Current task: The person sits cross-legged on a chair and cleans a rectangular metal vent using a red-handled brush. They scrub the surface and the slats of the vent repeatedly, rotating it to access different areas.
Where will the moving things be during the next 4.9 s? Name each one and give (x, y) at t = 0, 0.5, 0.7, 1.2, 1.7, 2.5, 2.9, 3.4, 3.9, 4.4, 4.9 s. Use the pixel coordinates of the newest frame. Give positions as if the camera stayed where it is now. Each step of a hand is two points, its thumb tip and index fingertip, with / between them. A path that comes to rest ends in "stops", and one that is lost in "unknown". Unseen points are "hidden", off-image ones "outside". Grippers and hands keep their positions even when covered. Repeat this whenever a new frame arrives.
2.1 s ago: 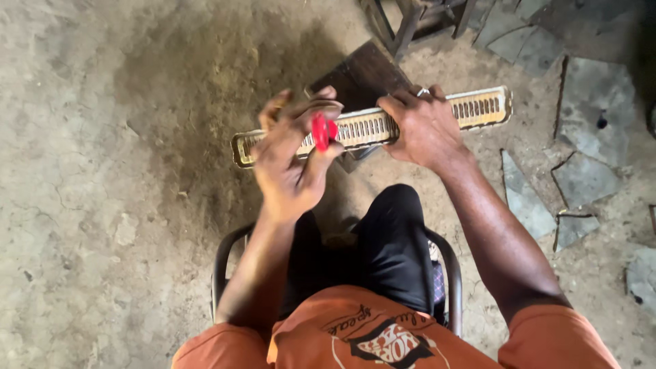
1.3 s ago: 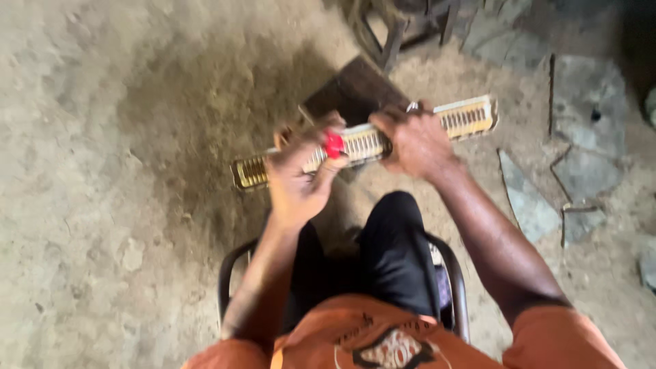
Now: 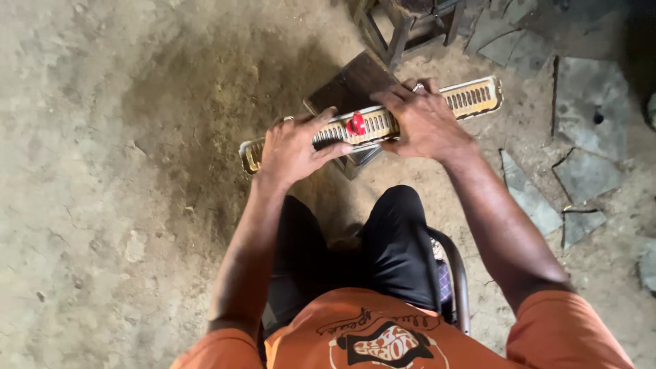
long slotted metal vent (radiator core): (372, 125) (380, 121) (377, 118) (379, 114) (376, 122) (376, 122) (375, 127) (378, 126) (386, 121) (377, 109) (373, 124)
red-handled thin cleaning tool: (356, 124) (380, 107) (403, 89) (376, 108) (402, 79) (372, 99) (383, 94) (389, 93) (397, 86) (389, 76) (384, 96)
left hand: (350, 153)/(333, 107) (362, 150)/(346, 99) (357, 150)/(344, 99) (357, 149)/(346, 98) (355, 148)/(344, 98) (356, 147)/(344, 98) (351, 317)/(377, 309) outside outside outside (399, 353)/(408, 261)
right hand: (386, 144)/(377, 97) (367, 122)/(367, 88) (379, 108)/(391, 62) (371, 119)/(367, 93) (383, 92)/(395, 45) (362, 111)/(363, 79) (367, 107)/(377, 75) (372, 106)/(386, 76) (383, 103)/(398, 71) (379, 96)/(393, 65) (366, 108)/(378, 78)

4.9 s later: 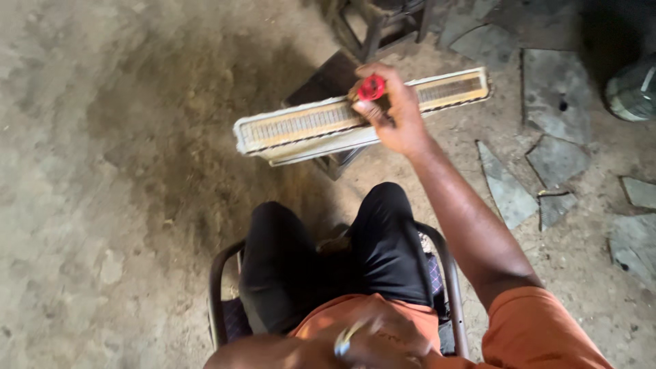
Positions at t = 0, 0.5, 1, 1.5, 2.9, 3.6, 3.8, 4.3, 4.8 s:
long slotted metal vent (radiator core): (361, 118) (367, 112) (368, 120) (365, 120) (371, 117) (369, 119) (368, 117) (372, 109) (338, 102)
red-handled thin cleaning tool: (370, 88) (373, 97) (394, 101) (380, 109) (383, 99) (404, 89) (388, 88) (382, 78) (356, 84)
left hand: (406, 346)/(408, 253) (345, 147)/(324, 94) (342, 151)/(326, 103) (342, 152)/(325, 104) (346, 144)/(329, 96) (344, 146)/(328, 98) (344, 145)/(326, 97) (339, 138)/(324, 89) (309, 136)/(286, 87)
right hand: (353, 102)/(363, 70) (359, 108)/(364, 78) (377, 105)/(385, 78) (370, 115)/(372, 86) (368, 106)/(375, 77) (378, 100)/(393, 68) (370, 103)/(379, 69) (362, 93)/(376, 63) unknown

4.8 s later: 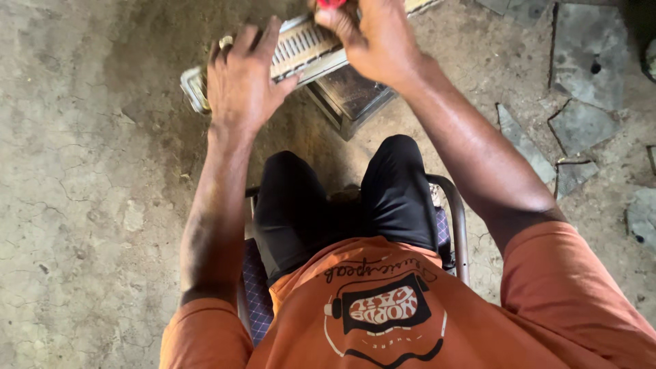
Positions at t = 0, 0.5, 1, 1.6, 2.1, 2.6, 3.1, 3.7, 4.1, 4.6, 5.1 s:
long slotted metal vent (radiator core): (326, 43) (322, 58) (324, 64) (313, 66) (315, 65) stops
red-handled thin cleaning tool: (339, 16) (310, 21) outside (308, 54) (326, 2) (305, 46) outside outside outside (336, 16) (317, 41)
left hand: (296, 80)/(271, 23) (296, 98)/(274, 46) (296, 102)/(276, 56) (290, 103)/(271, 56) (293, 104)/(273, 57) (291, 102)/(273, 55) (293, 104)/(274, 57) stops

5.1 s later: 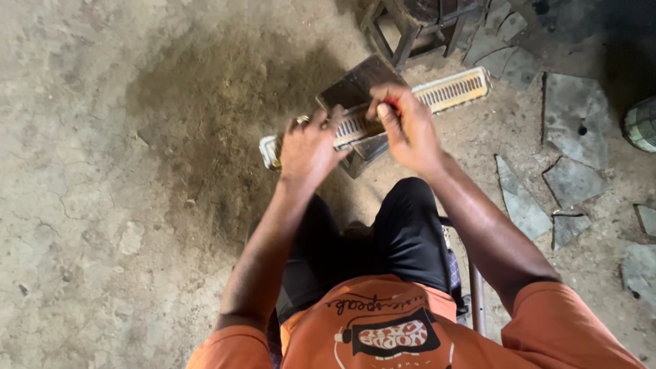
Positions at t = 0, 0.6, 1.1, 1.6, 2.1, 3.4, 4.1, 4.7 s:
long slotted metal vent (radiator core): (375, 118) (379, 120) (378, 120) (378, 120) (378, 118) (377, 120) (387, 121) (388, 122)
red-handled thin cleaning tool: (391, 101) (426, 76) (409, 86) (394, 94) (382, 101) hidden hidden hidden
left hand: (349, 152)/(337, 108) (346, 153)/(340, 110) (345, 153)/(338, 108) (346, 153)/(340, 109) (344, 153)/(338, 107) (321, 162)/(261, 125) (327, 161)/(282, 129) (328, 160)/(284, 128)
right hand: (380, 108)/(379, 95) (414, 75)/(404, 74) (372, 102)/(362, 104) (399, 73)/(385, 75) (379, 97)/(370, 97) (376, 91)/(367, 95) (382, 96)/(372, 98) (381, 105)/(367, 106)

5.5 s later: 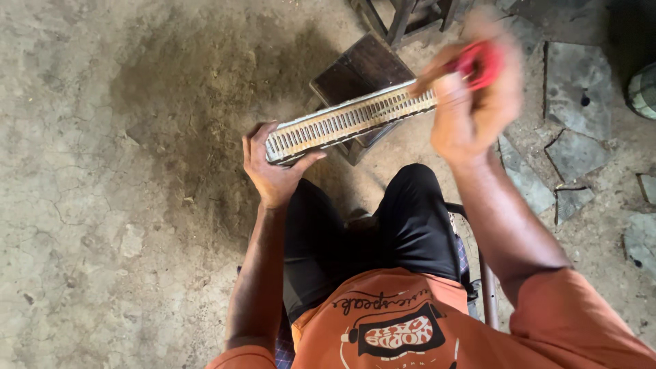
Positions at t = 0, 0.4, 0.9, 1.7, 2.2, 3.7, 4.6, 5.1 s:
red-handled thin cleaning tool: (466, 68) (549, 11) (535, 14) (459, 71) (456, 47) (471, 67) (384, 103) (392, 109)
right hand: (453, 75)/(473, 27) (594, 6)/outside outside (438, 68)/(452, 49) (429, 46)/(442, 35) (450, 50)/(456, 56) (364, 94)/(367, 98) (376, 96)/(378, 96)

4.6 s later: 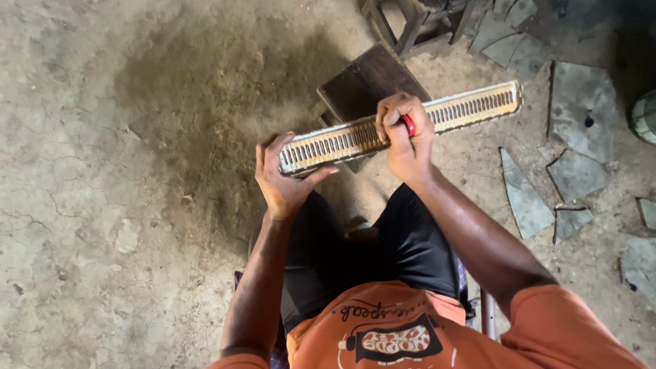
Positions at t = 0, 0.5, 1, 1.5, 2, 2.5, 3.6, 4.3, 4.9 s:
red-handled thin cleaning tool: (407, 125) (415, 132) (438, 128) (401, 122) (438, 100) (433, 114) (396, 123) (401, 121) (439, 109)
left hand: (337, 169)/(291, 136) (337, 168)/(291, 135) (335, 168)/(289, 135) (339, 163)/(300, 125) (349, 154)/(310, 120) stops
right hand: (387, 114)/(391, 119) (400, 119)/(402, 118) (415, 114)/(410, 116) (384, 118)/(387, 118) (415, 90)/(419, 107) (405, 99)/(412, 115) (380, 111)/(391, 115) (387, 107)/(402, 119) (417, 95)/(426, 113)

